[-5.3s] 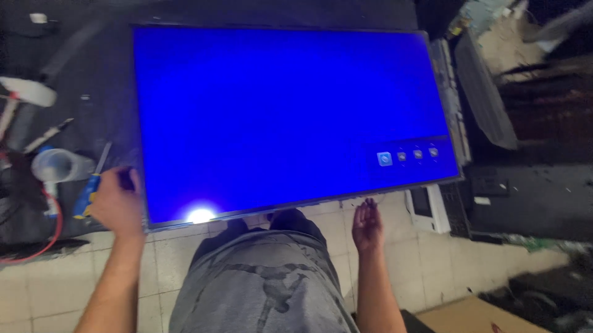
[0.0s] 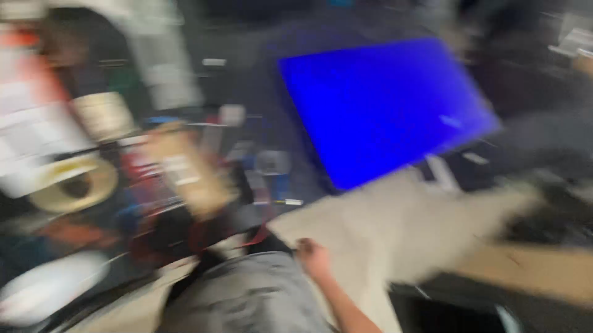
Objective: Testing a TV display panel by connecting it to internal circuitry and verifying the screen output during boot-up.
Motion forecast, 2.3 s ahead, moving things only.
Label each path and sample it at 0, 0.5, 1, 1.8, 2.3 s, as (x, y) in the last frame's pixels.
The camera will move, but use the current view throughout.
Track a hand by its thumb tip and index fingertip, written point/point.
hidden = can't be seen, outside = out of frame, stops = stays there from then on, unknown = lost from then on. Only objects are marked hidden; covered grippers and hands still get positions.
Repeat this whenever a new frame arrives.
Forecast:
small cardboard box with barcode: (188, 171) (188, 171) (188, 171) (187, 177) (242, 143)
beige baseball cap: hidden hidden hidden outside (35, 123)
right hand: (303, 247)/(299, 244) (125, 222)/(117, 205) (126, 204)/(112, 209) (190, 221)/(204, 175) (234, 184)/(267, 148)

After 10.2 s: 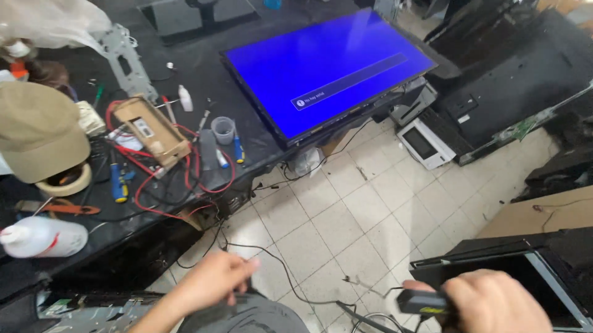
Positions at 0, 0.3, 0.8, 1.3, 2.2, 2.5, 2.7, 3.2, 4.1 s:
small black video adapter with cable: (424, 302) (380, 256) (375, 194) (371, 142) (296, 132) (272, 114) (270, 110) (270, 130) (290, 141)
left hand: (259, 262)/(242, 290) (362, 239)/(372, 222) (385, 111)/(391, 126) (383, 133)/(366, 136) (281, 132)/(305, 134) (258, 112)/(277, 114) (256, 109)/(273, 109) (258, 124)/(268, 127) (277, 124)/(280, 130)
right hand: (419, 292)/(467, 313) (386, 232)/(401, 242) (400, 177)/(386, 183) (411, 146)/(405, 151) (381, 92)/(367, 88) (376, 90)/(365, 86) (375, 90)/(364, 86) (374, 107)/(372, 95) (377, 103)/(368, 106)

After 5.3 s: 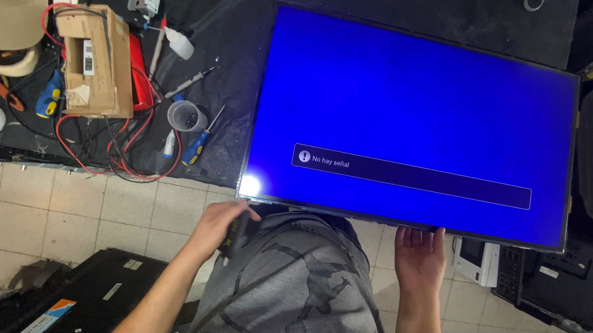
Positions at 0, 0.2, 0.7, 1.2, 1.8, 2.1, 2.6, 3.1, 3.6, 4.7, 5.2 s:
TV display panel with blue screen: (415, 127) (418, 129) (414, 127) (425, 138) (423, 140) (403, 131) (397, 131) (396, 136) (404, 134) (407, 145) (423, 125)
small black video adapter with cable: (234, 234) (255, 236) (290, 240) (299, 234) (309, 231) (309, 221) (302, 209) (304, 214) (303, 211) (315, 227) (313, 213)
left hand: (243, 202)/(259, 218) (262, 216)/(276, 223) (304, 223)/(307, 213) (296, 215)/(299, 208) (307, 219)/(310, 211) (305, 209)/(307, 201) (297, 197)/(303, 200) (297, 200)/(305, 203) (302, 200)/(306, 201) (320, 214)/(327, 213) (312, 196)/(317, 200)
right hand: (443, 230)/(429, 228) (443, 230)/(427, 236) (418, 231)/(422, 230) (424, 221)/(425, 221) (427, 213)/(429, 210) (441, 221)/(440, 212) (473, 236)/(464, 218) (488, 239)/(477, 222) (491, 234)/(486, 223) (448, 236)/(439, 220) (431, 213)/(408, 204)

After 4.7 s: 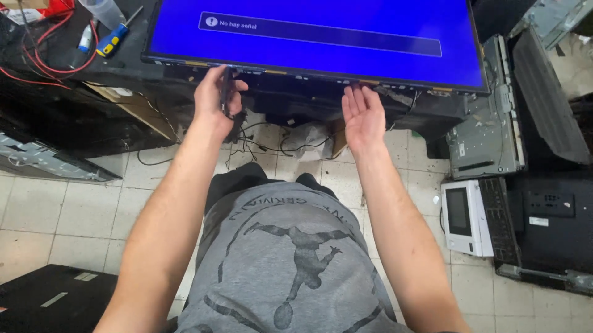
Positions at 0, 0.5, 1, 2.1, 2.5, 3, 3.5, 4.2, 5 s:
TV display panel with blue screen: (317, 26) outside outside (315, 11) (315, 9) (323, 12) (322, 9) (320, 6) outside
small black video adapter with cable: (226, 91) (227, 86) (222, 85) (206, 75) (201, 70) stops
left hand: (224, 66)/(235, 72) (220, 62)/(230, 73) (221, 64)/(230, 72) (220, 60)/(227, 72) (220, 61)/(213, 64) (222, 59)/(217, 63) (223, 61)/(215, 64) (222, 59)/(215, 64) (222, 59)/(225, 64)
right hand: (366, 87)/(359, 86) (344, 68)/(331, 83) (341, 71)/(337, 82) (371, 108)/(363, 110) (374, 106)/(367, 106) (416, 112)/(410, 109) (443, 100)/(439, 102) (452, 94)/(441, 97) (350, 93)/(333, 83)

